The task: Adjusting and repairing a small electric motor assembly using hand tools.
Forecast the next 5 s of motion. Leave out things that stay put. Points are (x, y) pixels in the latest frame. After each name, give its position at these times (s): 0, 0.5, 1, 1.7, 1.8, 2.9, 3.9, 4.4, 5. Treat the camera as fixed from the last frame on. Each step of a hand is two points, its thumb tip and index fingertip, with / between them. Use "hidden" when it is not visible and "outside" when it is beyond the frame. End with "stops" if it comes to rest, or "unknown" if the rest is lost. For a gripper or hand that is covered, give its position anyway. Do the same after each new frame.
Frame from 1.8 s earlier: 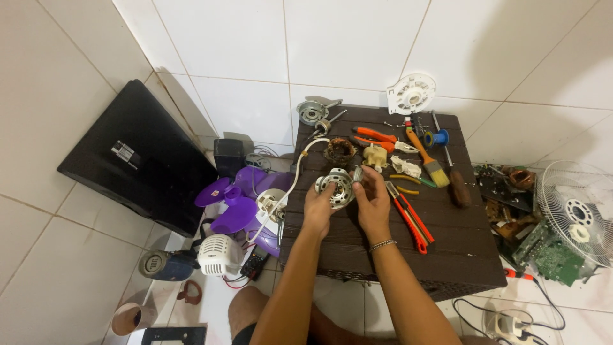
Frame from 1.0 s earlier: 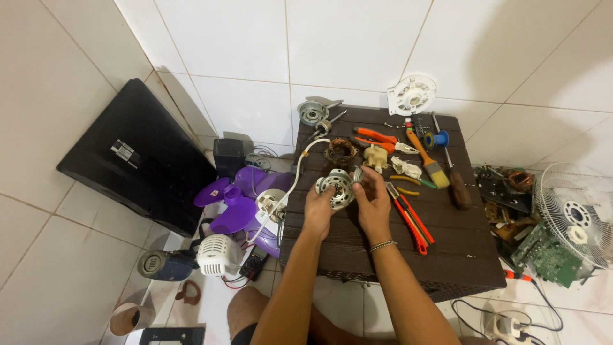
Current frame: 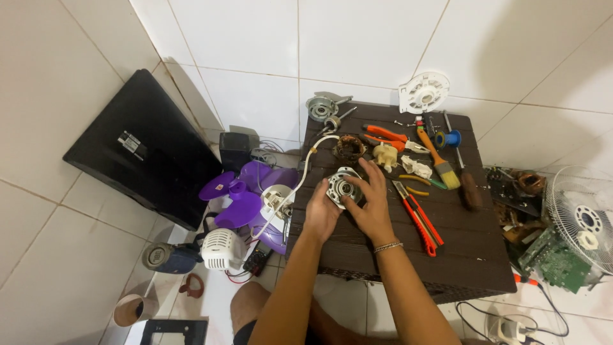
green-handled screwdriver: (435, 182) (435, 182) (435, 182) (435, 182) (435, 182) (435, 182) (383, 196) (355, 204) (354, 199)
left hand: (322, 176)/(330, 178) (324, 179)/(335, 176) (332, 182)/(337, 175) (334, 187)/(330, 173) stops
right hand: (342, 196)/(344, 178) (342, 197)/(344, 179) (341, 197)/(343, 180) (348, 191)/(357, 169) (346, 194)/(355, 171) (347, 191)/(356, 172) (449, 190)/(453, 186) (369, 214)/(361, 205) (372, 210)/(359, 202)

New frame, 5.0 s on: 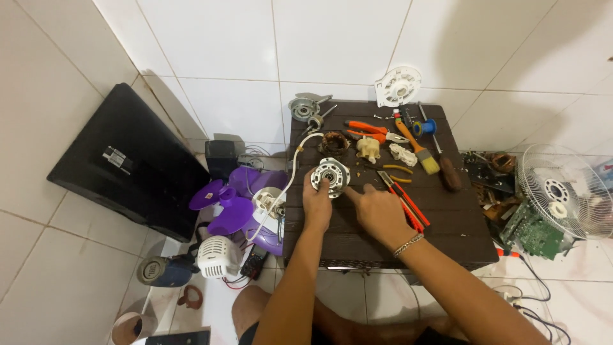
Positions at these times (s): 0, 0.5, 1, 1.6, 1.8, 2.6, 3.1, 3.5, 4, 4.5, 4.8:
green-handled screwdriver: (342, 190) hidden hidden hidden hidden hidden (402, 179) stops
left hand: (324, 179)/(318, 169) (325, 179)/(318, 169) (323, 179)/(317, 169) (326, 176)/(319, 169) (326, 177)/(318, 169) (325, 179)/(318, 170) (328, 180)/(321, 168) (329, 181)/(322, 168) (329, 178)/(324, 166) (332, 180)/(327, 166) (336, 178)/(330, 164)
right hand: (360, 198)/(347, 192) (356, 196)/(345, 190) (353, 203)/(342, 195) (353, 199)/(340, 193) (352, 200)/(342, 191) (405, 180)/(404, 171) (350, 179)/(358, 164) (335, 179)/(339, 178) (336, 178)/(339, 176) (339, 179)/(341, 172) (343, 183)/(346, 173)

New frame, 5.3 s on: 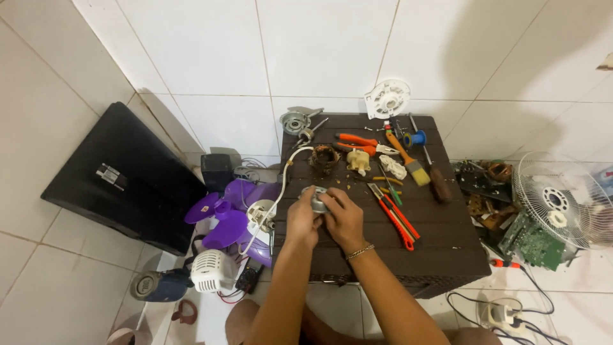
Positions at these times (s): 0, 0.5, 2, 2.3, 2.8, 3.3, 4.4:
round perforated metal motor end cover: (318, 199) (310, 188) (310, 194) (313, 196) stops
left hand: (312, 185)/(315, 194) (291, 171)/(306, 183) (302, 171)/(302, 186) (311, 172)/(310, 187) (302, 178)/(307, 183) stops
right hand: (323, 204)/(318, 195) (316, 203)/(320, 182) (307, 212)/(321, 178) (307, 215)/(320, 175) (305, 214)/(324, 176) (307, 212)/(322, 181) (305, 212)/(324, 182)

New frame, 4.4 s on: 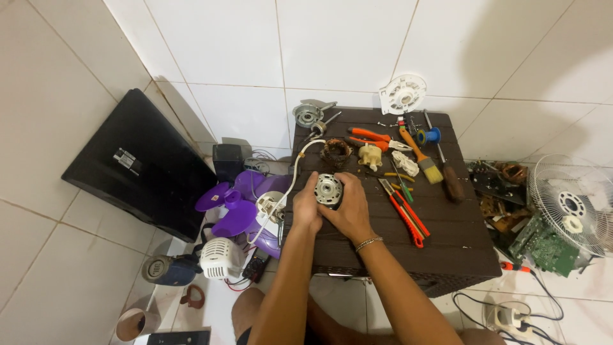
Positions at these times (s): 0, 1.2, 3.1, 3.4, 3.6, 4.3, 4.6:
round perforated metal motor end cover: (328, 190) (322, 191) (326, 180) (326, 179) (305, 175) (322, 179) (321, 178)
yellow-handled cutting pliers: (396, 180) (390, 179) hidden hidden hidden (338, 211) (339, 216)
left hand: (318, 169)/(319, 180) (328, 171)/(315, 181) (326, 165)/(321, 171) (326, 169)/(322, 175) (310, 164)/(304, 168) (324, 169)/(321, 177) (319, 164)/(315, 171)
right hand: (317, 206)/(337, 176) (394, 176)/(393, 172) (346, 197)/(351, 201) (274, 275)/(275, 249) (266, 304)/(264, 300) (324, 193)/(333, 194) (344, 195)/(341, 208)

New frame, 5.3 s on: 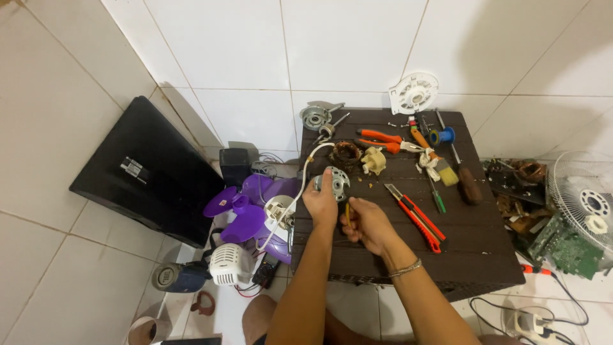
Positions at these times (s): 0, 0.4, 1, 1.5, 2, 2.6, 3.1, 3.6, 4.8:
round perforated metal motor end cover: (333, 184) (332, 182) (337, 186) (340, 184) (341, 184) (341, 187) (345, 190) (358, 193) (360, 194)
yellow-handled cutting pliers: (349, 213) (347, 217) (358, 215) (354, 215) (355, 215) (366, 209) (375, 205) (380, 205) (379, 209)
left hand: (332, 171)/(331, 177) (332, 170)/(329, 177) (342, 170)/(328, 177) (342, 170)/(336, 176) (345, 170)/(331, 177) (341, 173)/(340, 187) (344, 173)/(344, 180) (348, 178)/(351, 185) (362, 172)/(356, 183)
right hand: (352, 197)/(352, 208) (348, 199)/(348, 204) (358, 195)/(358, 208) (355, 199)/(352, 213) (359, 198)/(353, 213) (356, 206)/(357, 212) (368, 200)/(374, 205) stops

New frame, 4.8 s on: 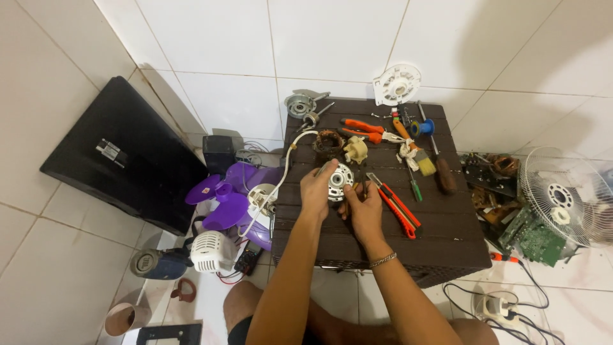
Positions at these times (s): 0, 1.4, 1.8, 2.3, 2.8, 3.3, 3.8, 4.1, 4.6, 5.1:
round perforated metal motor end cover: (338, 181) (337, 180) (335, 181) (331, 181) (325, 175) stops
yellow-handled cutting pliers: (356, 196) (356, 191) (354, 189) (347, 196) (342, 200) (341, 201) (340, 201) (335, 189) (342, 203) (339, 199)
left hand: (340, 159)/(335, 170) (342, 163)/(334, 174) (336, 161)/(330, 175) (334, 159)/(326, 171) (329, 155)/(322, 166) (327, 154)/(322, 167) (329, 157)/(323, 168) stops
right hand: (347, 186)/(353, 191) (339, 189)/(352, 191) (338, 188)/(351, 190) (355, 181)/(349, 189) (352, 184)/(346, 194) (347, 185)/(343, 196) (335, 189)/(339, 201) (335, 189)/(340, 197) (343, 187)/(340, 201) (337, 187)/(338, 204)

